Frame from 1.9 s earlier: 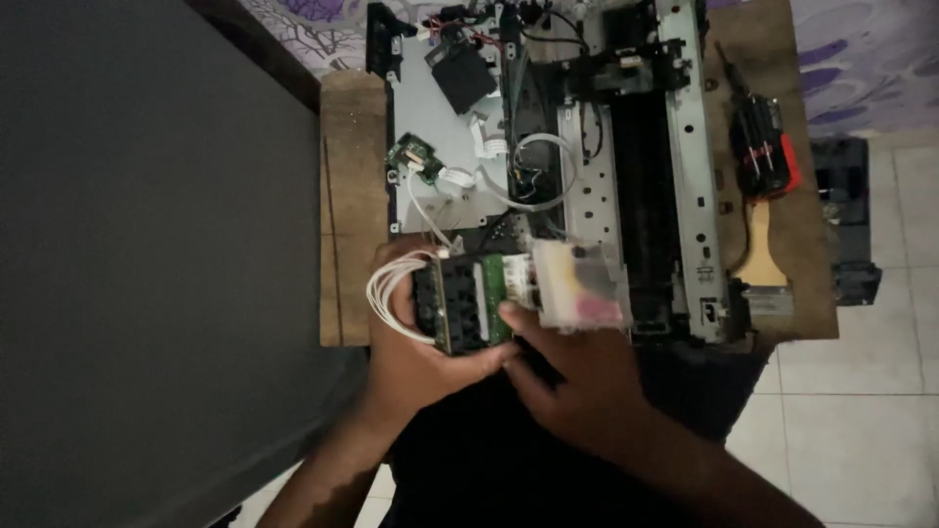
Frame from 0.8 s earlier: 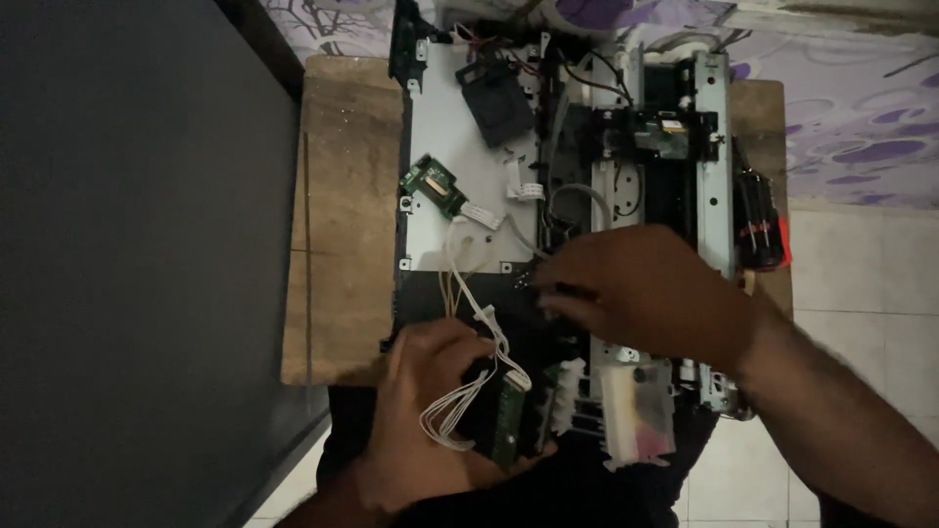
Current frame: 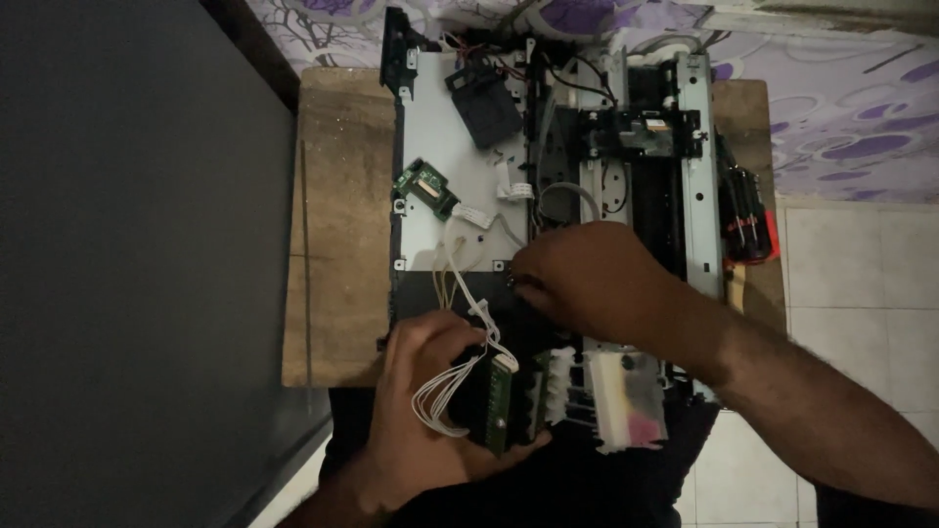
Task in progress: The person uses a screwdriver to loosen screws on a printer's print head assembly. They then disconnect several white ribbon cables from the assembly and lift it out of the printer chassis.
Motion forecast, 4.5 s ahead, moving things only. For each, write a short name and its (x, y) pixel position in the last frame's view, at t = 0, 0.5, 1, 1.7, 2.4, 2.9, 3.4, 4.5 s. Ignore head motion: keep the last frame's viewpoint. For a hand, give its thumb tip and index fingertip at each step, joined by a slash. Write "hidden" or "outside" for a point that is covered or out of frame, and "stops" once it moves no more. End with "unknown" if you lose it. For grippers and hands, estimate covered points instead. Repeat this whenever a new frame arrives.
black print head assembly with ink dampers: (525, 400) (530, 397) (524, 384) (524, 379) (532, 370) (523, 370) (516, 375) (508, 375)
white cable bundle: (433, 395) (427, 389) (422, 372) (422, 366) (440, 354) (435, 356) (431, 363) (426, 363)
left hand: (541, 425)/(488, 334) (541, 436)/(474, 328) (538, 424)/(480, 318) (552, 414)/(479, 327) (561, 399)/(490, 315) (556, 401)/(486, 321) stops
right hand: (525, 290)/(538, 290) (574, 277)/(565, 272) (669, 351)/(702, 360) (574, 381)/(561, 391) (554, 372)/(567, 379) (549, 377)/(558, 378) (548, 377)/(557, 377) (547, 377)/(550, 367)

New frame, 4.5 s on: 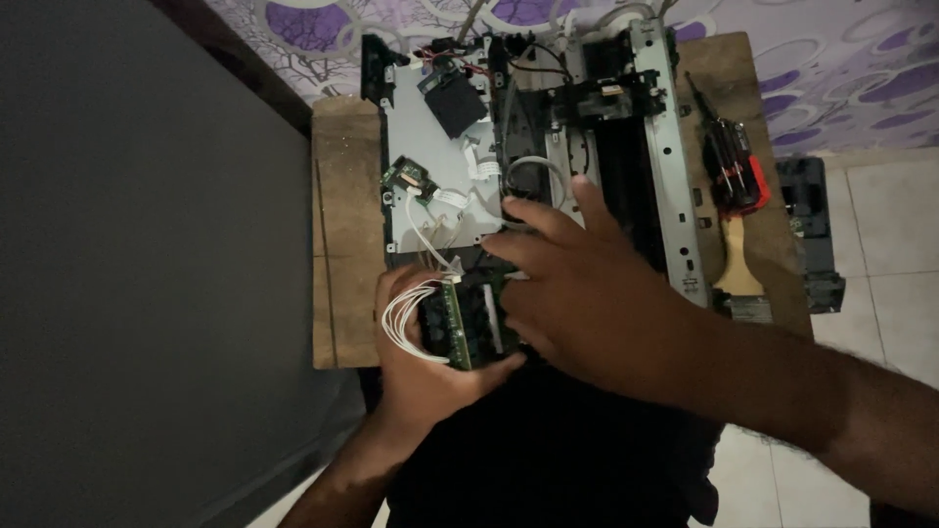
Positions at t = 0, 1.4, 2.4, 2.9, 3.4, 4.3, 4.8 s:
black print head assembly with ink dampers: (472, 320) (468, 321) (465, 323) (463, 325) (464, 324) (498, 317) (497, 317)
black and red screwdriver: (728, 157) (728, 157) (728, 157) (728, 157) (728, 157) (731, 149) (741, 131)
right hand: (512, 322)/(517, 315) (516, 326)/(521, 317) (519, 331)/(515, 320) (513, 328)/(508, 320) (506, 321)/(501, 309) (748, 177)/(788, 131) (734, 141)/(748, 115)

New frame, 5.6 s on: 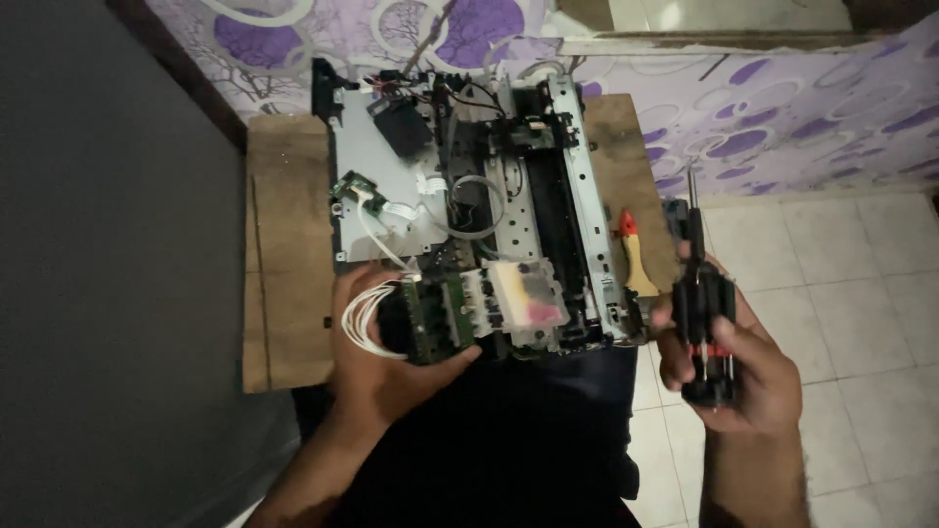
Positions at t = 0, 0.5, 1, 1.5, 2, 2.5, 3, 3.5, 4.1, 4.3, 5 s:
black and red screwdriver: (706, 315) (623, 309) (615, 290) (581, 288) (579, 287) (578, 289) (574, 307) (576, 324) (578, 316) stops
right hand: (717, 326)/(680, 250) (642, 361)/(575, 270) (637, 335)/(572, 260) (662, 327)/(549, 284) (671, 324)/(553, 289) (676, 322)/(560, 296) (666, 335)/(534, 297) (609, 365)/(597, 306) (614, 347)/(605, 305) (618, 339)/(617, 305) (608, 357)/(624, 317)

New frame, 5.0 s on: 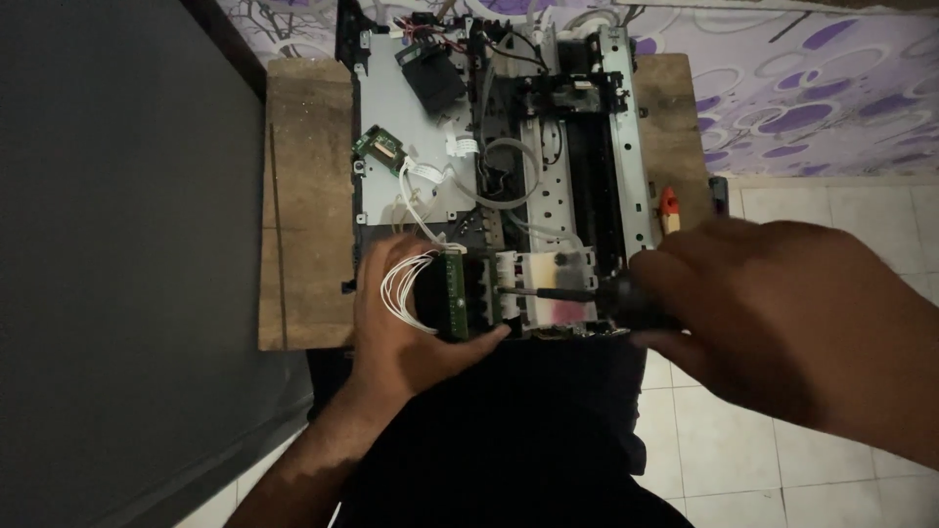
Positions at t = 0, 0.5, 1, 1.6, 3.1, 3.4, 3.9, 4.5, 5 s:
black and red screwdriver: (624, 299) (624, 306) (627, 314) (622, 307) (625, 320) (621, 292) (624, 309) (623, 289) (634, 295)
right hand: (646, 345)/(669, 303) (655, 351)/(664, 310) (656, 345)/(652, 306) (657, 344)/(641, 296) (650, 360)/(574, 283) (701, 318)/(575, 301) (638, 328)/(566, 298) (694, 314)/(579, 294) (713, 314)/(581, 293)

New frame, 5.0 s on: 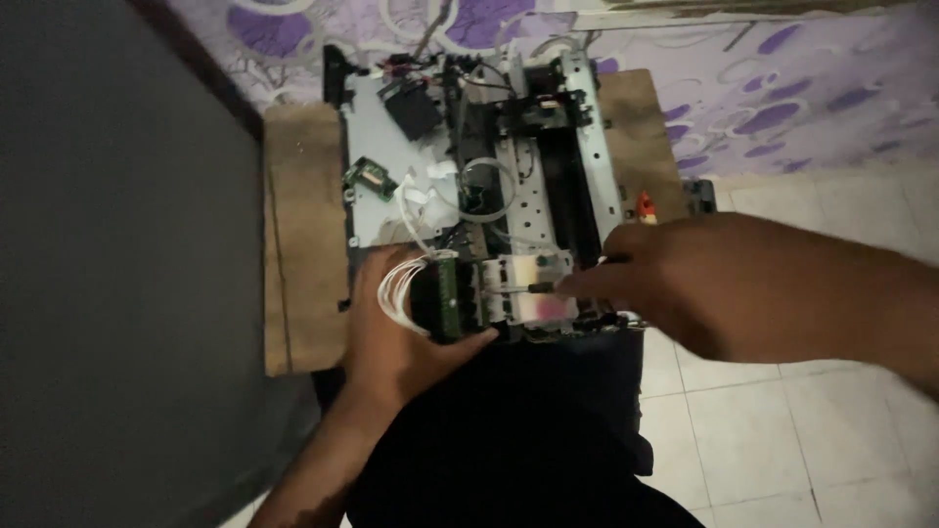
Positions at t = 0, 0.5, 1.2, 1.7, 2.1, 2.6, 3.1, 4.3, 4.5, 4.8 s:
black print head assembly with ink dampers: (475, 295) (485, 302) (479, 305) (447, 302) (466, 297) (472, 307) (463, 285) (465, 289) (463, 290) (458, 290)
black and red screwdriver: (599, 286) (713, 192) (651, 166) stops
white cable bundle: (393, 289) (413, 293) (418, 301) (461, 300) (474, 288) (494, 300) (470, 285) (465, 301) (460, 297) (453, 294)
left hand: (489, 323)/(433, 255) (449, 342)/(448, 250) (426, 348)/(436, 256) (443, 332)/(435, 278) (432, 321)/(449, 291) (429, 390)/(416, 259) (451, 313)/(425, 272) (448, 295)/(444, 261) (446, 272)/(435, 239) (456, 287)/(439, 269)
right hand: (675, 298)/(555, 291) (714, 207)/(725, 155) (666, 128)/(674, 120) (610, 337)/(664, 192) (496, 353)/(501, 263) (509, 362)/(514, 287) (492, 325)/(507, 288) (477, 340)/(498, 306) (487, 338)/(490, 297) (481, 330)/(483, 330)

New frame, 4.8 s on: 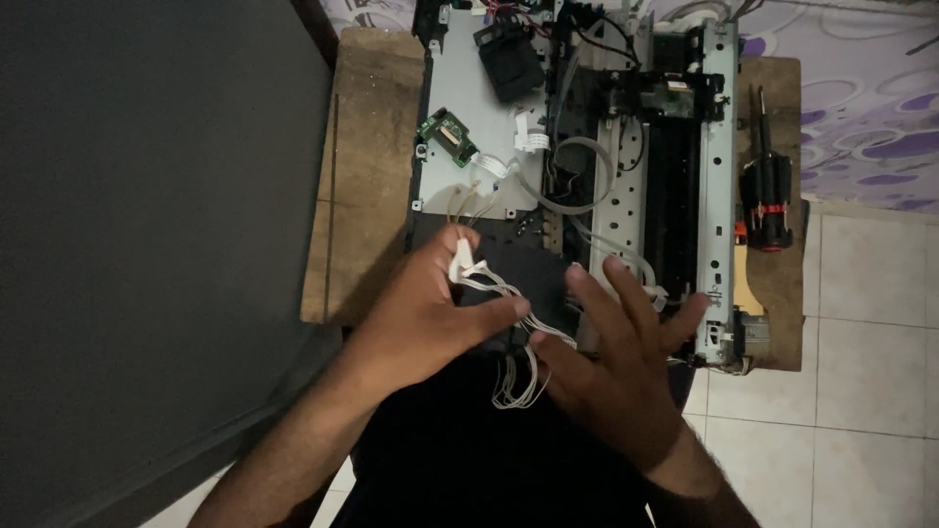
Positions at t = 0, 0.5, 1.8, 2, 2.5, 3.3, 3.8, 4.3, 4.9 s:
white cable bundle: (519, 305) (518, 302) (518, 293) (519, 301) (509, 297) (510, 293) (506, 294) (511, 293) (502, 290)
left hand: (525, 299)/(510, 271) (517, 297)/(494, 244) (485, 286)/(501, 239) (518, 293)/(499, 267) (474, 250)/(473, 278) (508, 315)/(483, 262) (517, 296)/(469, 261) (490, 277)/(476, 266) (514, 305)/(478, 263)
right hand: (535, 341)/(539, 345) (528, 332)/(539, 344) (538, 333)/(555, 331) (536, 333)/(549, 341) (534, 340)/(546, 344) (534, 345)/(557, 334) (531, 335)/(541, 332) (528, 342)/(550, 328) (542, 328)/(538, 333)

